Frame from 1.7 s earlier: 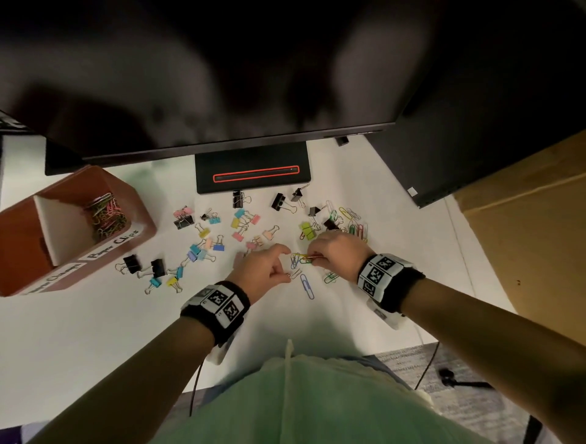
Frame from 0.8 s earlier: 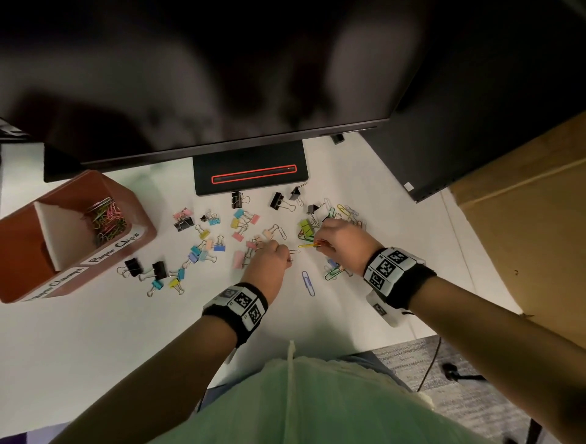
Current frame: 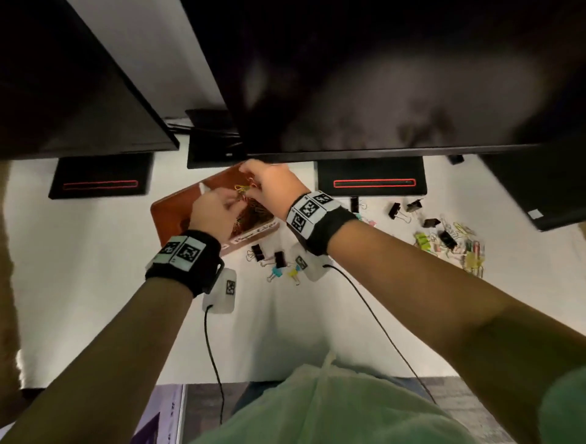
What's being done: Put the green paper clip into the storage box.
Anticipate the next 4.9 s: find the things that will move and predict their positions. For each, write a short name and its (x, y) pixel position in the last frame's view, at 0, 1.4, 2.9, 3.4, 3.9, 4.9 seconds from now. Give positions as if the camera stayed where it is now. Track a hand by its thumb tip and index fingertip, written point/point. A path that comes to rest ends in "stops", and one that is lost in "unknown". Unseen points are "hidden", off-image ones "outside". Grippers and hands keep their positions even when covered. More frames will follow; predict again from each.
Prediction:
small bunch of coloured paper clips: hidden hidden (478, 232) (458, 236) (448, 231) (493, 245)
black binder clip: (447, 239) (470, 221) (479, 211) stops
left hand: (243, 202)/(237, 195) (437, 213)/(431, 208) (401, 251)/(398, 243) (400, 239)/(397, 238) (407, 248)/(408, 244) (435, 244)/(431, 238)
right hand: (248, 193)/(242, 171) (484, 218)/(477, 215) (484, 239)/(476, 231) (462, 237)/(456, 231) (452, 231)/(442, 222) (491, 250)/(479, 234)

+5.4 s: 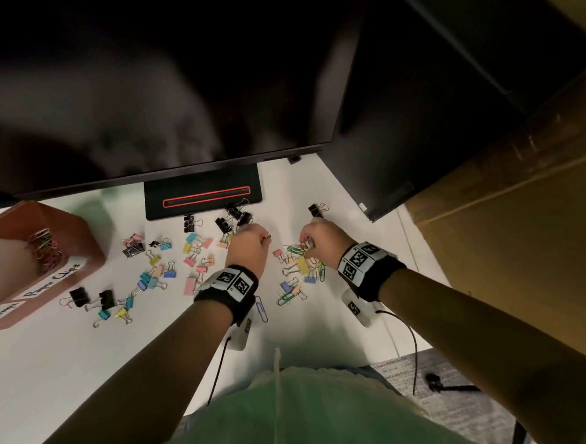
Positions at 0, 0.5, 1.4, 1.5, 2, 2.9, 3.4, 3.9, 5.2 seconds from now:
small bunch of coloured paper clips: (305, 245) (295, 249) (286, 232) (268, 230) outside hidden hidden hidden hidden
green paper clip: hidden hidden (289, 256) (289, 256) (289, 256) (289, 256) (287, 256) (267, 240) (258, 305)
left hand: (266, 237)/(264, 235) (253, 254)/(253, 251) (253, 251)/(253, 251) (231, 251)/(232, 250) (5, 260)/(5, 256) (253, 258)/(264, 243) (285, 259)/(290, 254) (266, 244)/(265, 240) (255, 308)/(260, 301)
right hand: (308, 254)/(302, 242) (303, 247)/(293, 247) (288, 231)/(284, 228) (268, 231)/(264, 227) outside (317, 275)/(315, 245) (318, 269)/(317, 267) (323, 255)/(317, 253) (294, 299)/(282, 291)

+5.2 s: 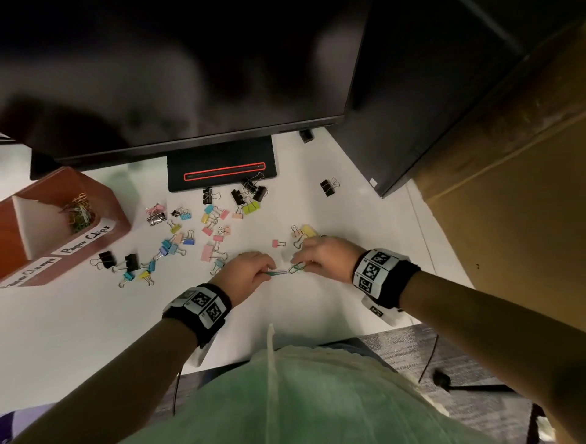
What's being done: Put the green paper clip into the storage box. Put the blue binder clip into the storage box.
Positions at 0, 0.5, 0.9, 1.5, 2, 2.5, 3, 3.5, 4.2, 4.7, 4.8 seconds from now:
large blue paper clip: (277, 272) (281, 272) (307, 265) (287, 261) (295, 253) (287, 253) (284, 251) (284, 261) (190, 252) (107, 244) (115, 249)
green paper clip: (270, 272) (273, 273) (300, 263) (279, 259) (287, 253) (273, 250) (267, 256) (278, 256) (44, 221) (97, 245) (106, 250)
green paper clip: (298, 267) (313, 245) (322, 246) (300, 245) (336, 207) (336, 230) (317, 212) (321, 252) (173, 185) (251, 259) (252, 259)
left hand: (267, 275)/(272, 269) (271, 274)/(275, 266) (299, 266)/(302, 260) (277, 265)/(276, 262) (286, 255)/(285, 254) (272, 253)/(272, 251) (268, 259)/(267, 248) (276, 260)/(275, 256) (56, 221)/(54, 218) (101, 249)/(104, 242) (110, 254)/(112, 246)
right hand: (304, 266)/(293, 260) (322, 248)/(323, 245) (329, 249)/(324, 242) (303, 249)/(300, 242) (339, 210)/(334, 207) (335, 238)/(334, 233) (317, 220)/(316, 213) (320, 258)/(316, 252) (170, 198)/(159, 180) (246, 268)/(244, 258) (248, 270)/(246, 260)

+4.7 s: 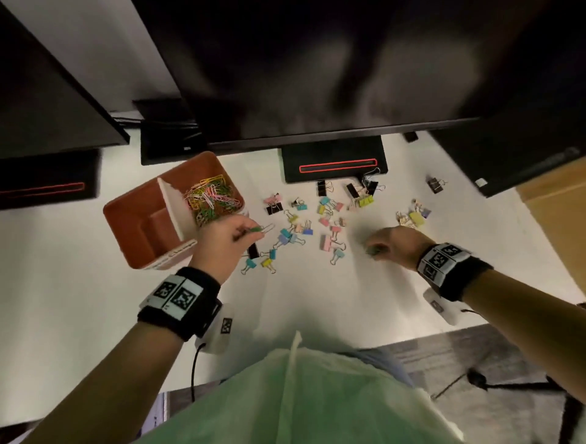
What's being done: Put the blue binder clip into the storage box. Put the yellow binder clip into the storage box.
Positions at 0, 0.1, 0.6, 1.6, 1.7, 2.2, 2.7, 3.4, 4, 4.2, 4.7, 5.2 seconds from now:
black binder clip: (229, 245) (229, 245) (229, 245) (229, 245) (229, 245) (241, 260) (236, 262) (222, 262) (210, 262) (126, 224) (141, 222) (154, 221)
black binder clip: (253, 251) (253, 251) (253, 251) (253, 251) (253, 251) (263, 251) (267, 259) (272, 251) (258, 254) (194, 236) (177, 243) (162, 250)
blue binder clip: (250, 264) (250, 264) (250, 264) (250, 264) (250, 264) (252, 260) (247, 263) (239, 270) (222, 263) (131, 221) hidden hidden
left hand: (261, 232)/(259, 226) (268, 238)/(266, 230) (256, 238)/(254, 230) (241, 279)/(238, 241) (248, 280)/(241, 244) (245, 268)/(242, 261) (240, 268)/(240, 262) (232, 270)/(229, 270) (216, 271)/(212, 269) (131, 232)/(128, 231) (137, 203)/(154, 200) (279, 224)/(284, 192)
right hand: (374, 259)/(366, 249) (373, 260)/(367, 251) (368, 258)/(365, 255) (262, 269)/(251, 237) (263, 278)/(246, 239) (262, 256)/(259, 250) (267, 266)/(259, 254) (274, 263)/(265, 249) (262, 261)/(243, 252) (189, 250)/(171, 238) (214, 219)/(204, 205) (291, 229)/(286, 212)

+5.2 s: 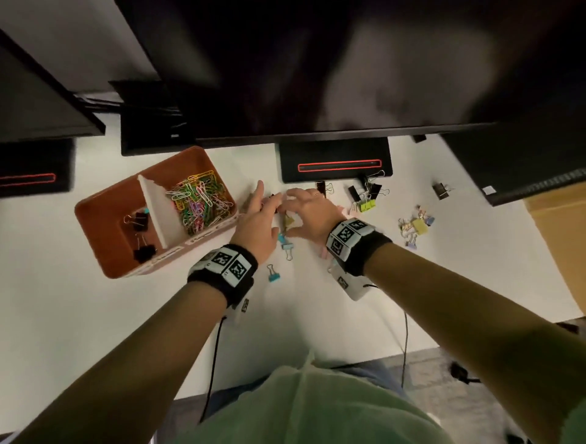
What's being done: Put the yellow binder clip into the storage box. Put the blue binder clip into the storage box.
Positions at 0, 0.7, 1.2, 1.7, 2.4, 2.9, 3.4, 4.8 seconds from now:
small yellow binder clip: (289, 221) (292, 220) (132, 231) hidden hidden hidden hidden hidden
black and pink binder clips: hidden (273, 231) (116, 228) hidden hidden hidden hidden hidden
blue binder clip: (274, 276) (274, 276) (274, 276) (274, 276) (270, 268) (276, 243) (283, 250) (113, 221)
left hand: (274, 228)/(280, 193) (271, 236)/(277, 219) (118, 233)/(119, 210) (213, 253)/(218, 227) (277, 273)/(273, 269) (282, 256)/(286, 236) (279, 253)/(288, 246) (100, 236)/(95, 197)
right hand: (287, 234)/(282, 215) (290, 224)/(284, 220) (135, 235)/(124, 227) (269, 213)/(264, 193) (307, 250)/(301, 221) (302, 247)/(298, 238) (300, 252)/(300, 241) (155, 222)/(152, 206)

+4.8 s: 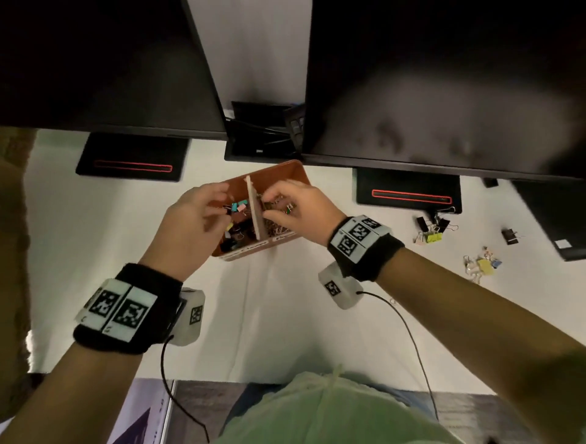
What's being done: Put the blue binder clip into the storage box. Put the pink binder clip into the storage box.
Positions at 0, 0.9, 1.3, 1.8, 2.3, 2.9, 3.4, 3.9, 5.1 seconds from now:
lime and black binder clips: (433, 230) (430, 241) (428, 242) (433, 245) (434, 247) (301, 210) (245, 210) hidden hidden
pink binder clip: hidden (394, 266) (384, 262) (380, 263) (378, 264) (246, 221) hidden hidden hidden
left hand: (224, 216)/(229, 185) (402, 280)/(407, 251) (397, 273)/(401, 258) (396, 272)/(397, 261) (393, 271)/(390, 267) (260, 228)/(257, 222) (251, 216)/(255, 194) (365, 267)/(371, 247) (391, 272)/(385, 264)
right hand: (265, 213)/(264, 200) (425, 250)/(424, 228) (422, 256)/(418, 236) (423, 254)/(420, 238) (423, 256)/(420, 236) (296, 221)/(289, 198) (285, 207)/(283, 188) (405, 264)/(398, 227) (417, 284)/(408, 276)

